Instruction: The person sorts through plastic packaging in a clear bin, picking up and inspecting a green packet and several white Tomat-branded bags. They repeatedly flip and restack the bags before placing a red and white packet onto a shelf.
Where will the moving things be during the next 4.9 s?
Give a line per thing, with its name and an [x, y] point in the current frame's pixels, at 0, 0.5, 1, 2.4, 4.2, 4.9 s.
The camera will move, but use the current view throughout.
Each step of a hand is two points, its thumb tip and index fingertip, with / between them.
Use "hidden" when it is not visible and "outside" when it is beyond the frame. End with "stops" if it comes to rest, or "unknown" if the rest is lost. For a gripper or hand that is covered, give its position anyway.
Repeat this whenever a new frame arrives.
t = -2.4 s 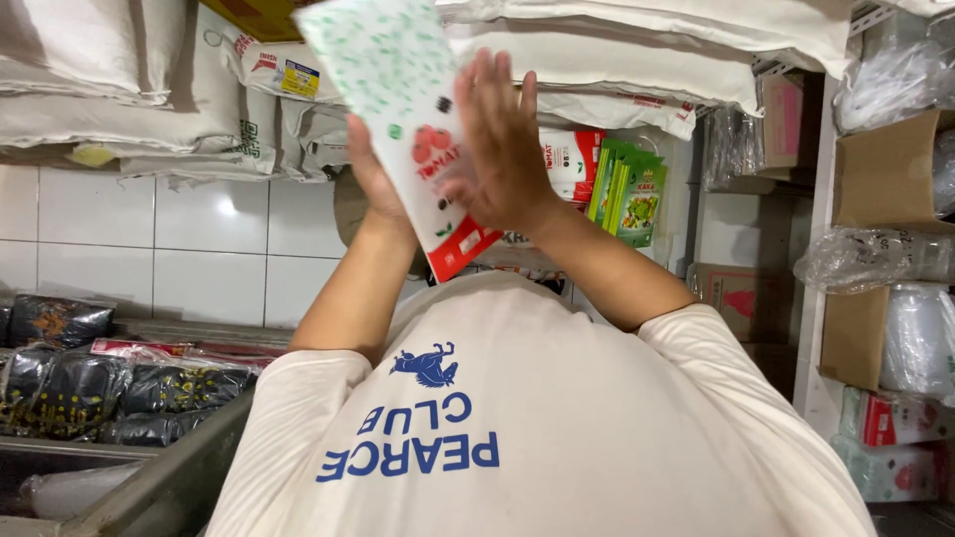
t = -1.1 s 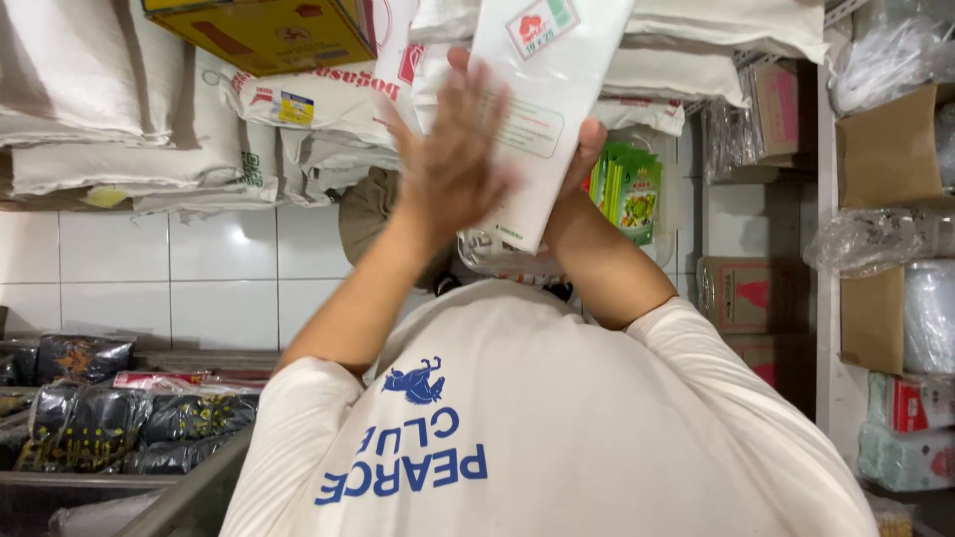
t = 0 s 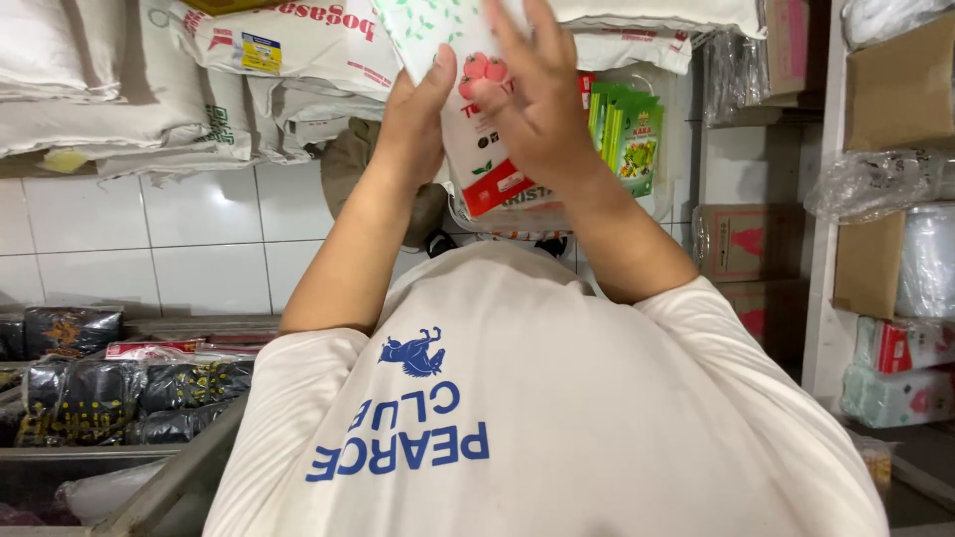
white and red Tomat bag pack: [470, 67] [590, 91] [787, 146] outside outside hidden
left hand: [441, 60]/[474, 37] [549, 166]/[555, 162] [669, 221]/[674, 220] outside outside outside
right hand: [478, 81]/outside [680, 25]/[661, 34] [916, 127]/[881, 115] outside outside outside

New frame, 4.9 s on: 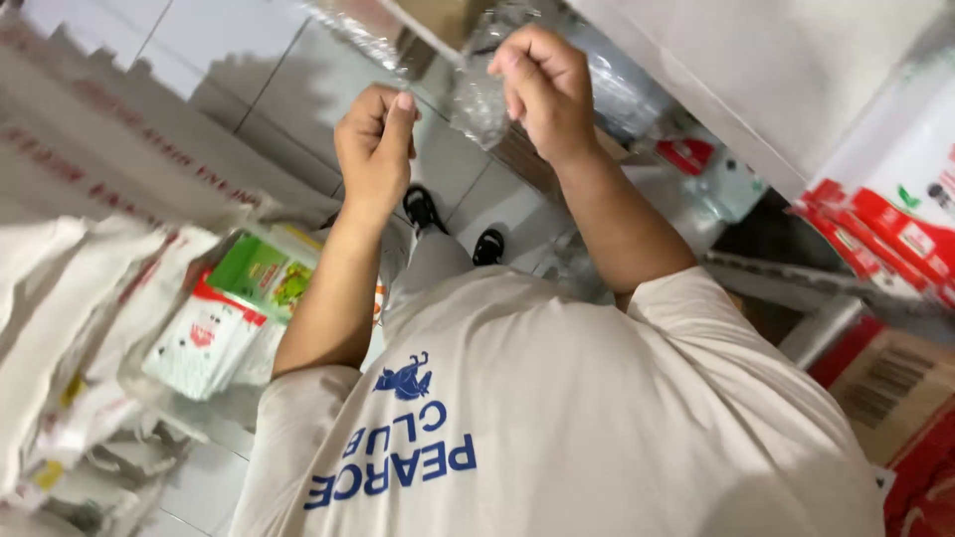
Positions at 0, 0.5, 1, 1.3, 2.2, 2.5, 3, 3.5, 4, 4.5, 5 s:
white and red Tomat bag pack: [204, 337] [204, 337] [204, 337] [204, 337] [199, 370] [93, 461] outside outside [39, 529] outside outside
left hand: [402, 97]/[408, 121] [224, 289]/[250, 303] [67, 488]/[108, 486] [71, 529]/[110, 522] outside/[174, 533] outside outside outside outside/[20, 510] outside [53, 529]/outside
right hand: [507, 59]/[500, 80] [285, 232]/[299, 247] [145, 390]/[165, 392] [175, 378]/[171, 370] [228, 352]/[159, 371] [140, 458]/[56, 460] outside outside outside outside outside

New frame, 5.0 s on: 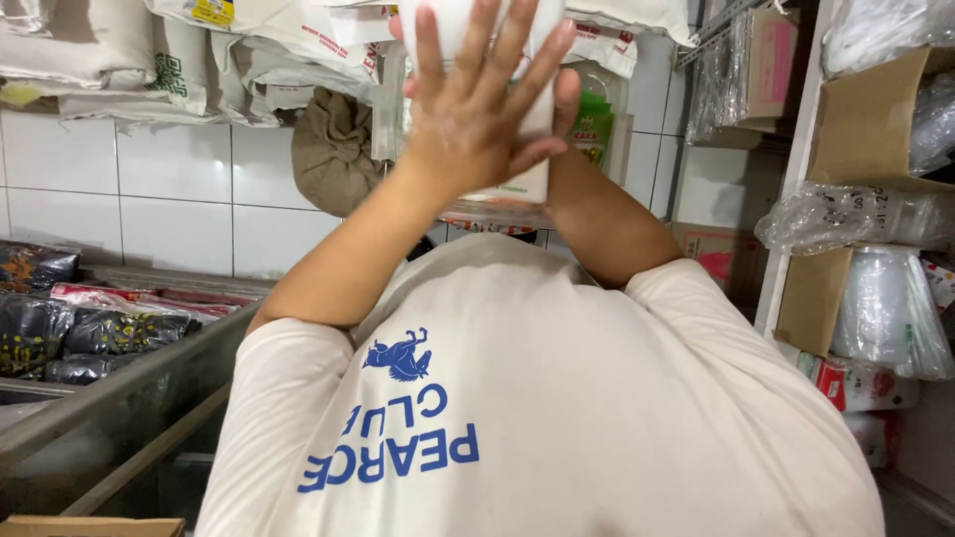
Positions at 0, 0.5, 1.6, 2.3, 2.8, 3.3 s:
white and red Tomat bag pack: [489, 67] [487, 69] [839, 217] outside outside outside
left hand: [542, 127]/[534, 23] [438, 18]/outside [678, 256]/[678, 257] [896, 324]/[885, 328] outside outside
right hand: [592, 55]/[472, 21] [550, 96]/[446, 50] [904, 227]/[898, 220] outside unknown

